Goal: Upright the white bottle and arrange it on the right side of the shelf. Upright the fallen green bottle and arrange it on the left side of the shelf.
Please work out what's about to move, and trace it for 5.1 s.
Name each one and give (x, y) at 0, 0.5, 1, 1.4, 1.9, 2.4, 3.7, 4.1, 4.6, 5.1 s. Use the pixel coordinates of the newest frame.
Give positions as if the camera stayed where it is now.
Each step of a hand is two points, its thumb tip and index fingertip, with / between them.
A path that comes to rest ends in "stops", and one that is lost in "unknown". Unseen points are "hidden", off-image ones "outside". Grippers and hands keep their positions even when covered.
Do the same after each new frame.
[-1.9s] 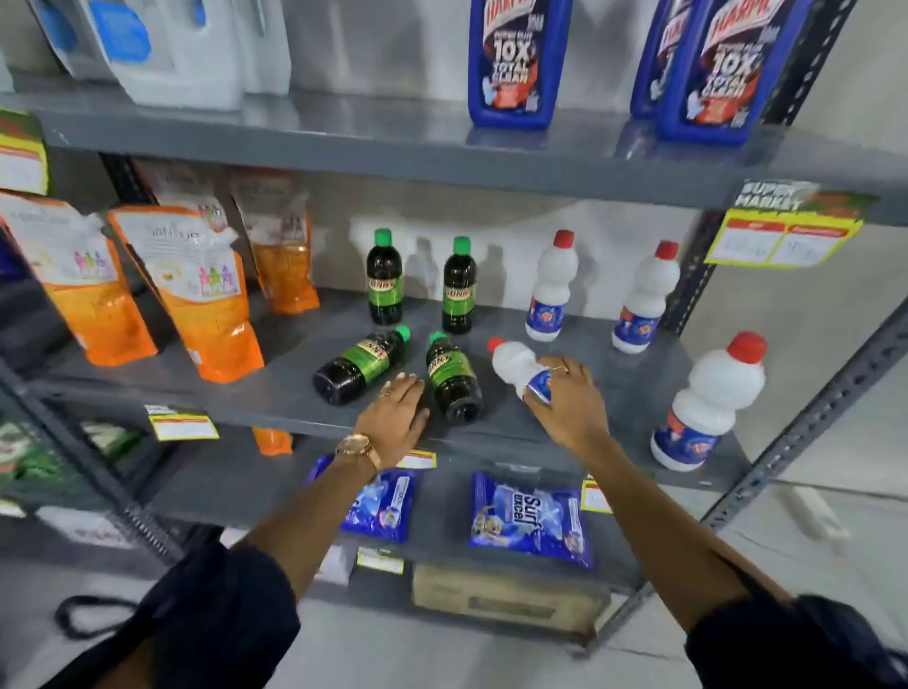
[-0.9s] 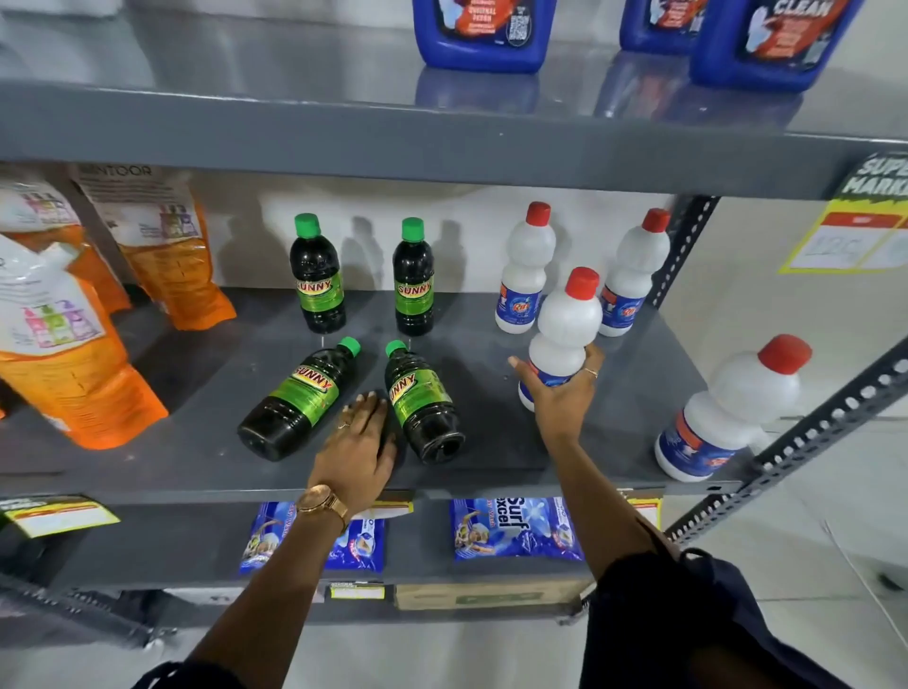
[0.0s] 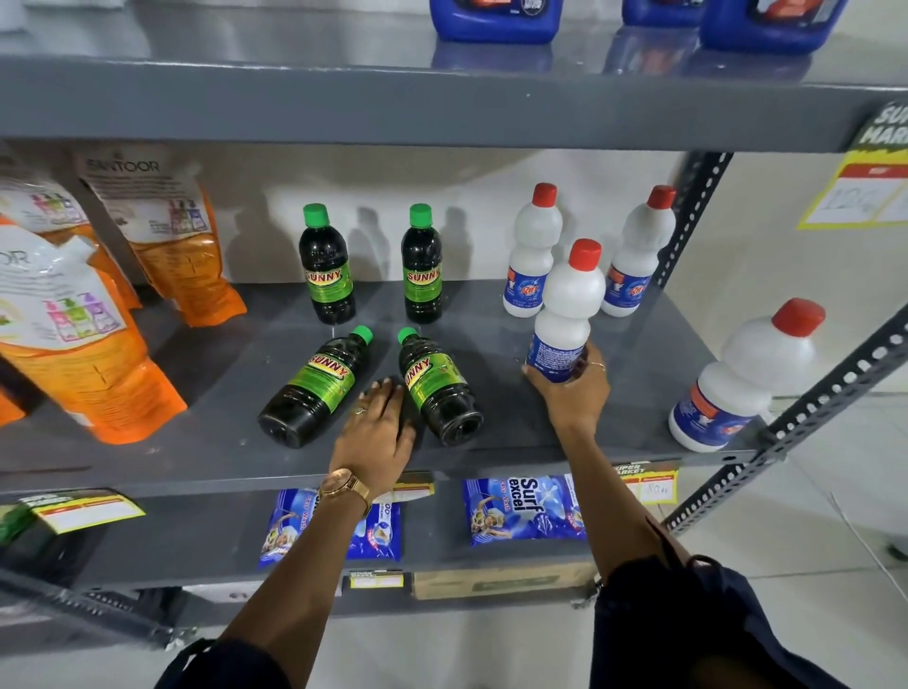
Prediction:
white bottle with red cap: (566, 313) (568, 314) (572, 310) (571, 317) (589, 377) (594, 382) stops
dark bottle with green cap and label: (440, 386) (440, 386) (440, 386) (440, 386) (440, 386) (440, 386) (425, 354) (433, 324) (439, 337) (455, 395)
left hand: (409, 424)/(397, 386) (410, 421)/(396, 388) (409, 423)/(398, 388) (412, 425)/(400, 389) (413, 425)/(398, 394) (415, 423)/(398, 393) (257, 430)/(264, 385) (260, 427)/(262, 375) (261, 429)/(266, 385) (262, 423)/(270, 380)
right hand: (528, 366)/(574, 339) (525, 361)/(583, 342) (533, 360)/(580, 346) (533, 371)/(572, 356) (543, 430)/(593, 409) (548, 436)/(598, 414) (406, 393)/(447, 372) (397, 358)/(437, 331) (399, 379)/(446, 352) (407, 433)/(469, 407)

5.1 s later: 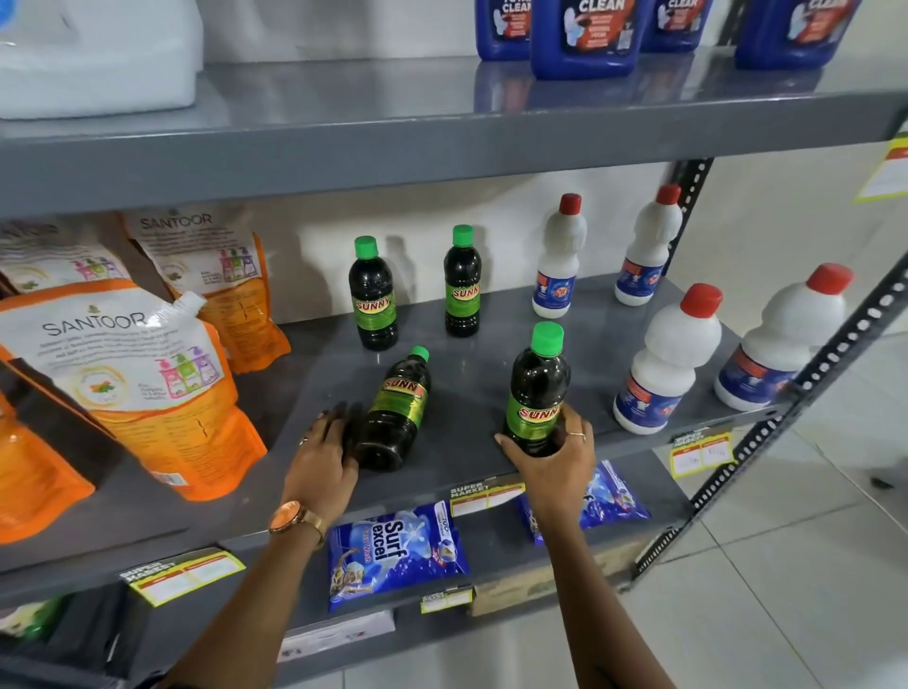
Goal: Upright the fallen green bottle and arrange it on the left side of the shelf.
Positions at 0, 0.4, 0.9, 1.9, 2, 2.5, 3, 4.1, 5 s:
dark bottle with green cap and label: (394, 409) (394, 409) (394, 409) (382, 378) (375, 345) (405, 348) (398, 351) (391, 368) (391, 427)
left hand: (349, 453)/(347, 411) (346, 456)/(342, 416) (347, 453)/(343, 414) (323, 452)/(323, 423) (321, 452)/(323, 423) (323, 456)/(323, 426) (321, 454)/(321, 424) (322, 453)/(320, 425) (417, 505)/(379, 437)
right hand: (499, 436)/(550, 403) (504, 449)/(559, 410) (504, 452)/(557, 416) (348, 402)/(398, 383) (352, 396)/(397, 354) (368, 387)/(421, 351) (363, 400)/(413, 363) (362, 423)/(410, 382) (517, 474)/(582, 409)

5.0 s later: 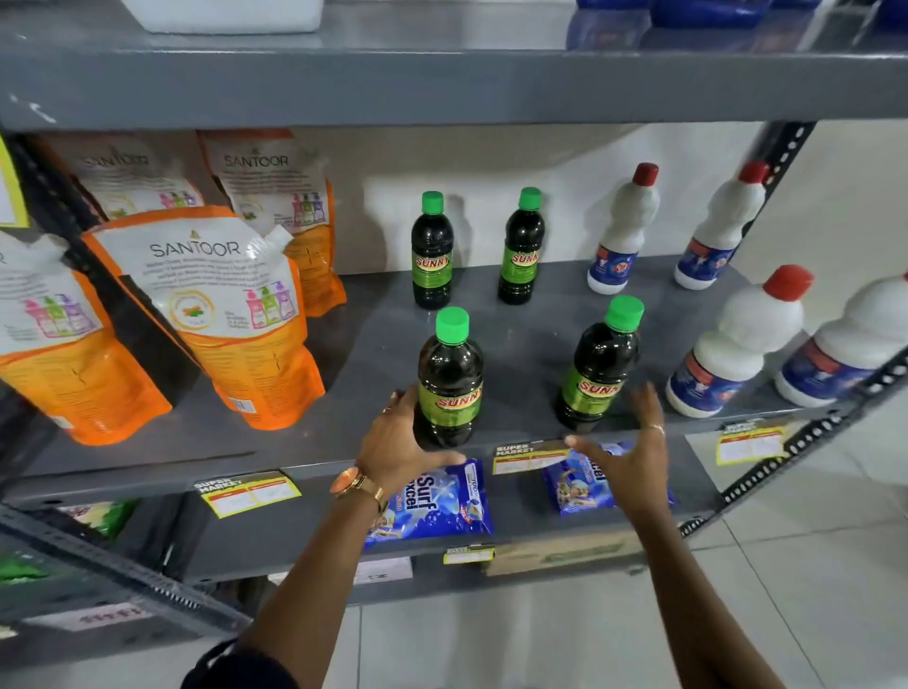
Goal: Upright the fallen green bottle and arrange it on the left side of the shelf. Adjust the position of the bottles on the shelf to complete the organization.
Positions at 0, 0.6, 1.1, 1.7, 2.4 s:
white bottle with red cap: (735, 345) (735, 345) (735, 345) (720, 346) (713, 347)
left hand: (469, 457)/(435, 390) (467, 449)/(444, 401) (482, 461)/(404, 401) (666, 473)/(637, 409) (645, 493)/(630, 413)
right hand: (568, 440)/(639, 385) (566, 436)/(586, 394) (620, 444)/(642, 394) (692, 425)/(705, 384) (692, 426)/(705, 383)

